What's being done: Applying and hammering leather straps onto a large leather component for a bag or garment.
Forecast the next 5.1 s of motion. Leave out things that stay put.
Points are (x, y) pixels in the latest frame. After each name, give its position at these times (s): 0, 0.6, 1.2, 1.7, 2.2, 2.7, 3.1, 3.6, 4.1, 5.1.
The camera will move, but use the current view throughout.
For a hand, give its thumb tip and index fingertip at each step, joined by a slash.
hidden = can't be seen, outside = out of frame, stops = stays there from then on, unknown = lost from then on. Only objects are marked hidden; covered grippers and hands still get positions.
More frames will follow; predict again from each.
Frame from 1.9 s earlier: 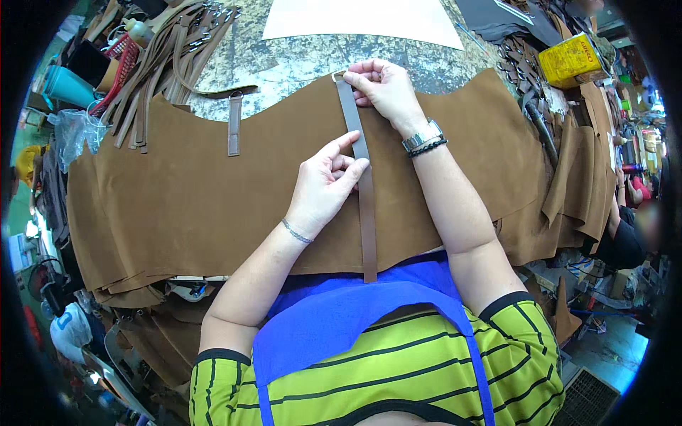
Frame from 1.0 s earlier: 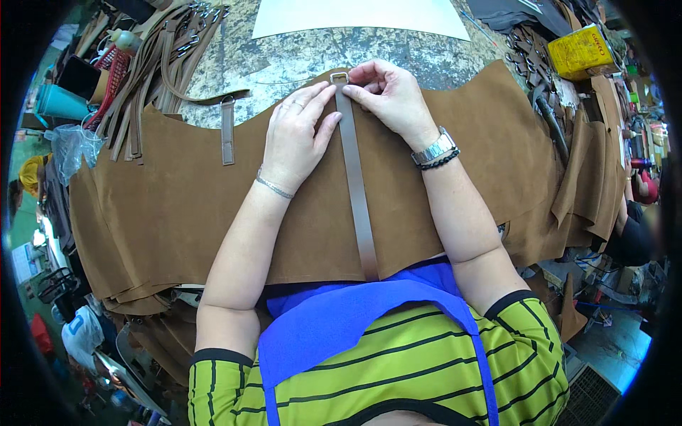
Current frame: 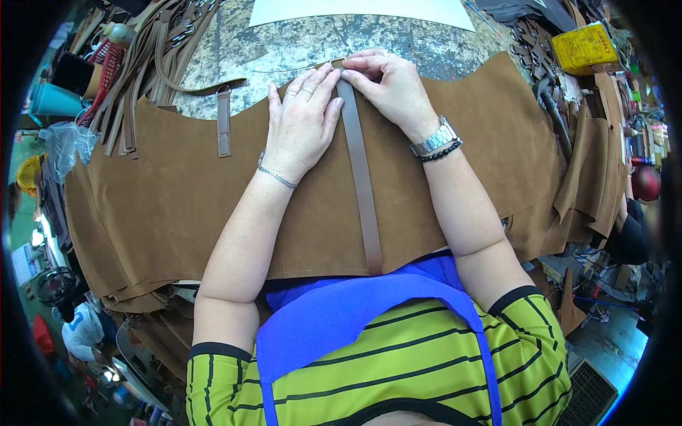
long brown leather strap with metal ring: (361, 170) (360, 170) (361, 171) (360, 169) (360, 169) (360, 171) (363, 175) (362, 181) (370, 186) (354, 134)
left hand: (337, 100)/(336, 70) (339, 100)/(339, 71) (341, 103)/(343, 76) (340, 99)/(341, 74) (340, 101)/(343, 76) (339, 101)/(342, 75) (343, 93)/(344, 69) (338, 84)/(336, 63) (340, 78)/(336, 58) (343, 89)/(342, 62)
right hand: (349, 72)/(346, 63) (354, 70)/(347, 62) (356, 67)/(349, 56) (357, 65)/(351, 57) (356, 66)/(349, 58) (356, 68)/(349, 55) (357, 72)/(351, 59) (384, 270)/(376, 256) (395, 276)/(387, 278) (322, 200)/(349, 132)

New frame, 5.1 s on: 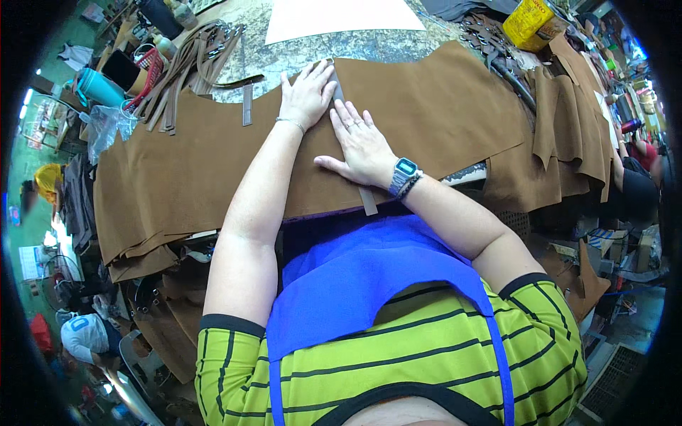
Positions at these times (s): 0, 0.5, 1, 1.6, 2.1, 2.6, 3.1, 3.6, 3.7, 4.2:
long brown leather strap with metal ring: (341, 109) (347, 133) stops
dark-handled metal hammer: (513, 81) (513, 81) (513, 81) (515, 54) (364, 81) (372, 118) (393, 184) (448, 124) (503, 90) (522, 93)
left hand: (332, 84)/(330, 66) (332, 83)/(329, 66) (321, 59)/(317, 61) (318, 58)/(319, 58) (325, 59)/(320, 61) (329, 80)/(328, 63) (329, 76)/(324, 61) (315, 116)/(303, 88) (277, 155)/(258, 128) (210, 159)/(180, 157)
right hand: (319, 159)/(337, 107) (339, 203)/(348, 150) (498, 85)/(502, 72) (511, 62)/(518, 59) (374, 98)/(383, 95) (387, 141)/(396, 134) (405, 206)/(410, 190) (462, 147)/(464, 133) (505, 103)/(511, 94) (482, 91)/(500, 85)

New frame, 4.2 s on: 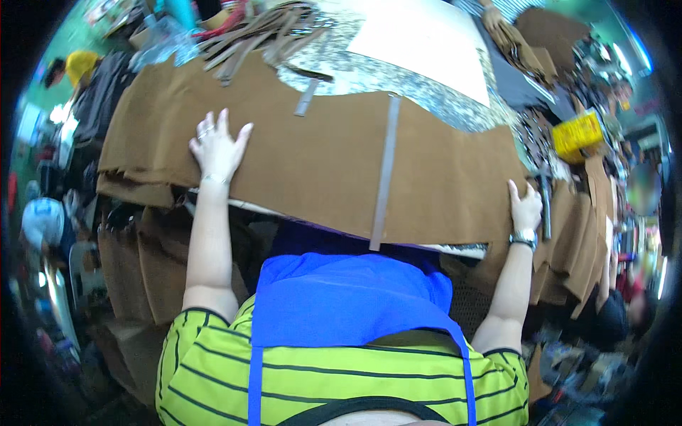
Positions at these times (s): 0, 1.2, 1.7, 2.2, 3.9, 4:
large brown leather panel with short tab: (360, 167) (162, 225) hidden hidden hidden hidden
large brown leather panel with center seam: hidden hidden (184, 130) (194, 108) (362, 159) (363, 158)
right hand: (511, 183)/(528, 183) (244, 210)/(223, 182) (394, 221)/(391, 209) (453, 217)/(455, 213) (488, 202)/(492, 191) (489, 203)/(493, 192)

